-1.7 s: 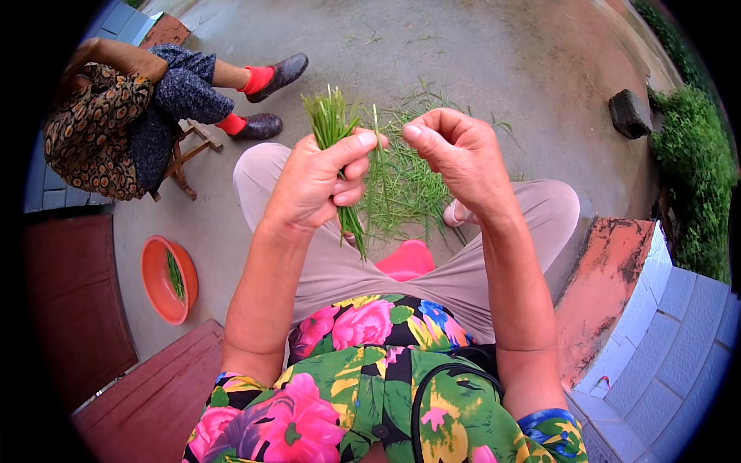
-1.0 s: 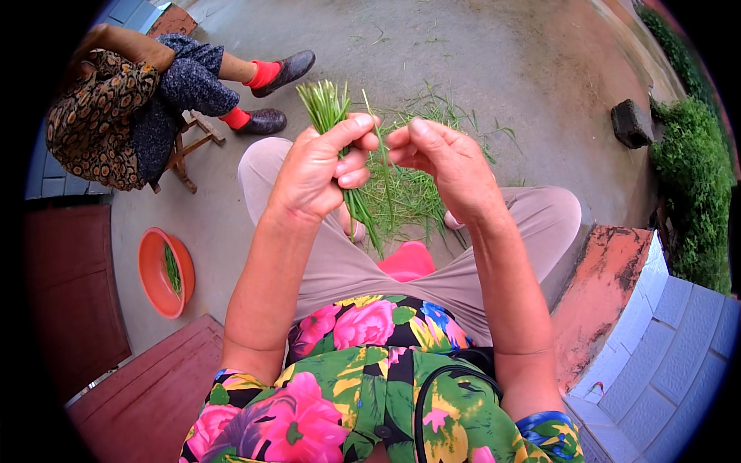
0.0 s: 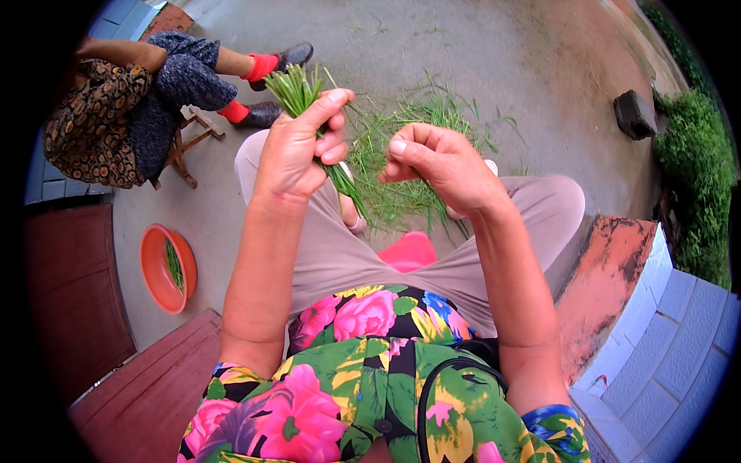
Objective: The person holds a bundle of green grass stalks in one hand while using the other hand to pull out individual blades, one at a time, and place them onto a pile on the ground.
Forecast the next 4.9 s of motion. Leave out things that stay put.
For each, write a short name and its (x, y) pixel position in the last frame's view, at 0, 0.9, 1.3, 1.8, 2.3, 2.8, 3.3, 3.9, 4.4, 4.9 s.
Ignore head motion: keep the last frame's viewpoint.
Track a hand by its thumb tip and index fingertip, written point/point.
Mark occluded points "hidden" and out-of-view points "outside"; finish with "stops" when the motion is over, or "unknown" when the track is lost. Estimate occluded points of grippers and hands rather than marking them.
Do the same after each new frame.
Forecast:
bundle of green stalks: (317, 133) (296, 129) (316, 131) (327, 133) (299, 130) (280, 123) (329, 131) (292, 125) (326, 136) (327, 141)
single green stalk: (376, 137) (339, 118) (384, 135) (388, 144) (351, 117) (321, 105) (378, 142) (330, 105) (358, 131) (349, 119)
left hand: (340, 96)/(348, 97) (312, 86)/(322, 84) (336, 94)/(346, 93) (348, 102)/(365, 103) (302, 88)/(322, 84) (291, 82)/(306, 80) (361, 102)/(361, 101) (311, 85)/(317, 87) (354, 112)/(360, 113) (343, 101)/(353, 103)
right hand: (396, 143)/(393, 155) (436, 127)/(428, 142) (401, 137)/(389, 143) (400, 136)/(383, 157) (406, 154)/(402, 166) (405, 167)/(406, 180) (383, 154)/(383, 152) (400, 158)/(402, 167) (415, 151)/(409, 156) (403, 157)/(400, 153)

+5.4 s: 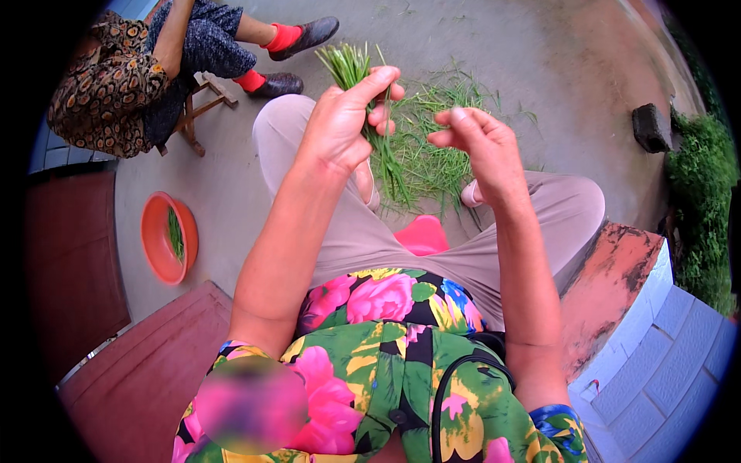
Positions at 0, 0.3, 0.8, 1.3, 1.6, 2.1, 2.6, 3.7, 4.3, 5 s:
bundle of green stalks: (367, 113) (373, 113) (365, 112) (387, 86) (414, 61) (408, 49) (425, 40) (426, 100) (416, 121) (382, 100)
single green stalk: hidden hidden hidden hidden hidden hidden hidden (463, 124) (460, 147) (452, 117)
left hand: (389, 74)/(393, 77) (393, 74)/(401, 79) (380, 79)/(386, 82) (401, 56)/(407, 61) (437, 40)/(438, 49) (424, 32)/(432, 40) (430, 38)/(438, 47) (457, 89)/(459, 97) (452, 106)/(453, 115) (410, 68)/(416, 74)
right hand: (453, 112)/(446, 113) (455, 115)/(461, 93) (571, 60)/(569, 52) (555, 64)/(549, 62) (556, 72)/(545, 73) (520, 122)/(512, 122) (468, 143)/(465, 149) (475, 106)/(469, 118) (473, 124)/(457, 141) (471, 133)/(460, 148)

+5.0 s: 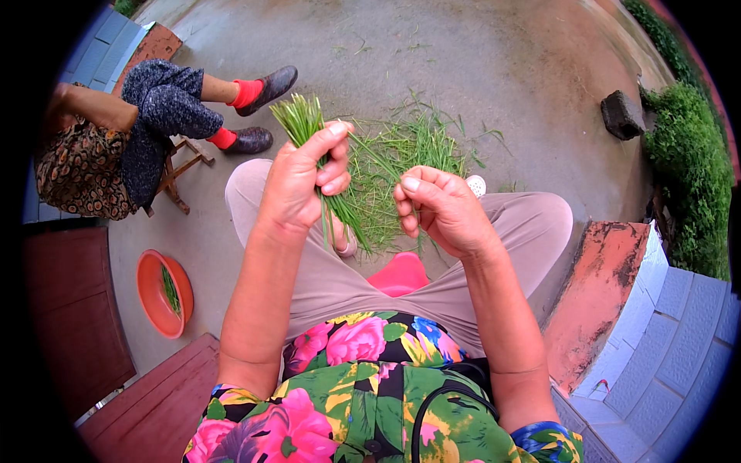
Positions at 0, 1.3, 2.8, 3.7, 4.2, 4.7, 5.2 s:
bundle of green stalks: (320, 164) (316, 170) (315, 172) (315, 199) (357, 226) (335, 203) (329, 201)
single green stalk: (387, 168) (361, 171) (370, 182) (443, 178) (459, 186) hidden hidden
left hand: (339, 128)/(348, 132) (344, 137)/(343, 144) (339, 138)/(349, 142) (323, 162)/(338, 163) (368, 189)/(386, 194) (346, 165)/(365, 165) (343, 167)/(362, 167)
right hand: (408, 180)/(400, 196) (370, 185)/(372, 188) (374, 177)/(372, 185) (470, 128)/(477, 163) (500, 134)/(500, 172) (462, 162)/(470, 199) (441, 172)/(453, 207)

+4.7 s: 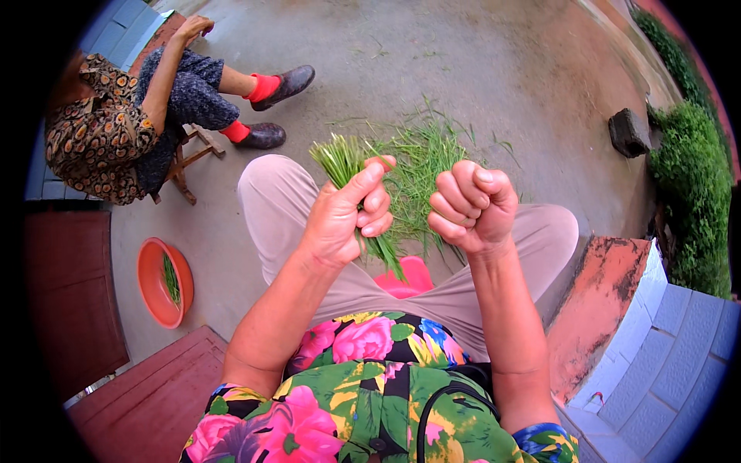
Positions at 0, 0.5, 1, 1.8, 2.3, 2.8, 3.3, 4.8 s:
bundle of green stalks: (358, 199) (353, 197) (336, 189) (331, 178) (334, 176) (321, 174) (316, 169) (307, 161)
single green stalk: hidden hidden hidden (373, 164) (373, 165) (370, 167) (355, 157) hidden
left hand: (371, 163)/(389, 164) (370, 165)/(388, 166) (360, 156)/(369, 158) (360, 155)/(362, 154) (371, 159)/(368, 167) (350, 142)/(352, 146) (348, 145)/(347, 147) (316, 127)/(326, 126)
right hand: (484, 168)/(489, 204) (464, 176)/(472, 210) (416, 168)/(409, 165) (382, 177)/(383, 171) (425, 78)/(421, 97) (379, 167)/(377, 172) (383, 165)/(379, 170) (392, 177)/(388, 187)

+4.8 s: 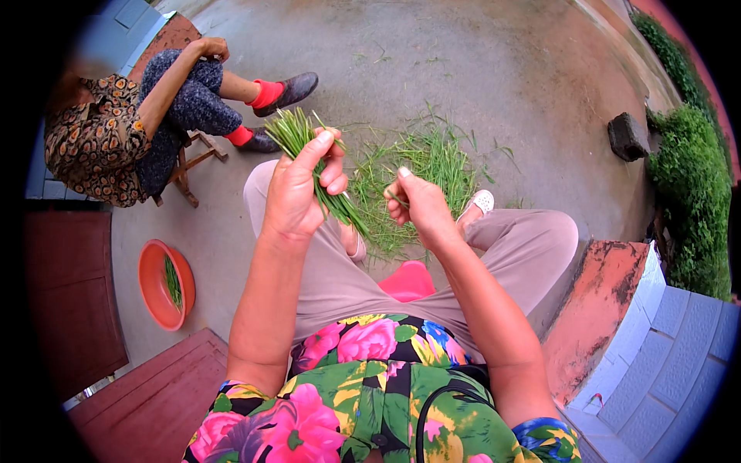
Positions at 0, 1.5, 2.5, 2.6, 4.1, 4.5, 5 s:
bundle of green stalks: (314, 169) (358, 178) (336, 151) (328, 150) (346, 84) (347, 82) (375, 101)
left hand: (324, 136)/(332, 135) (384, 168)/(389, 185) (355, 142)/(369, 144) (347, 140)/(363, 142) (336, 67)/(347, 73) (337, 65)/(352, 71) (394, 81)/(402, 90)
right hand: (396, 184)/(392, 194) (383, 170)/(385, 148) (723, 210)/(716, 134) (720, 198)/(716, 129) (446, 173)/(447, 177) (453, 170)/(455, 173) (477, 148)/(475, 150)

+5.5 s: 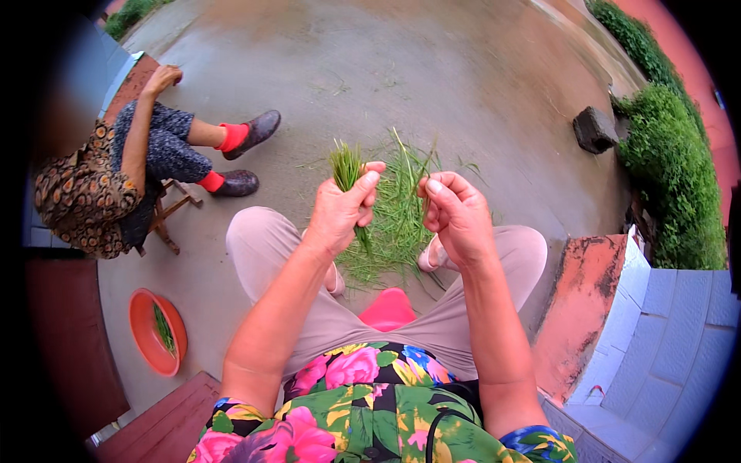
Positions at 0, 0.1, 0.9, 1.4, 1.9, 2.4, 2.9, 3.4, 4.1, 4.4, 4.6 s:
bundle of green stalks: (352, 193) (351, 202) (341, 219) (322, 222) (325, 223) (327, 229) (330, 232) (333, 238) (314, 231) (321, 225) (325, 226)
single green stalk: (409, 171) (404, 177) (388, 197) (369, 212) (371, 211) (368, 224) (370, 238) (356, 243) (354, 244) (353, 244) hidden
single green stalk: (425, 174) (421, 179) (439, 189) (462, 176) (420, 179) (393, 196) (392, 196) (404, 185) (426, 183) (398, 198) (398, 200)
left hand: (377, 175)/(384, 171) (373, 182)/(379, 174) (366, 195)/(373, 200) (352, 206)/(353, 209) (353, 206)/(354, 207) (354, 209)/(359, 213) (358, 213)/(358, 214) (354, 218)/(355, 223) (343, 215)/(340, 218) (350, 213)/(347, 217) (353, 216)/(350, 221)
right hand: (434, 182)/(428, 183) (429, 194)/(422, 193) (435, 200)/(436, 186) (468, 181)/(467, 176) (426, 186)/(419, 176) (377, 204)/(379, 212) (373, 203)/(375, 211) (384, 191)/(384, 197) (404, 184)/(403, 189) (374, 203)/(377, 204) (374, 204)/(379, 207)

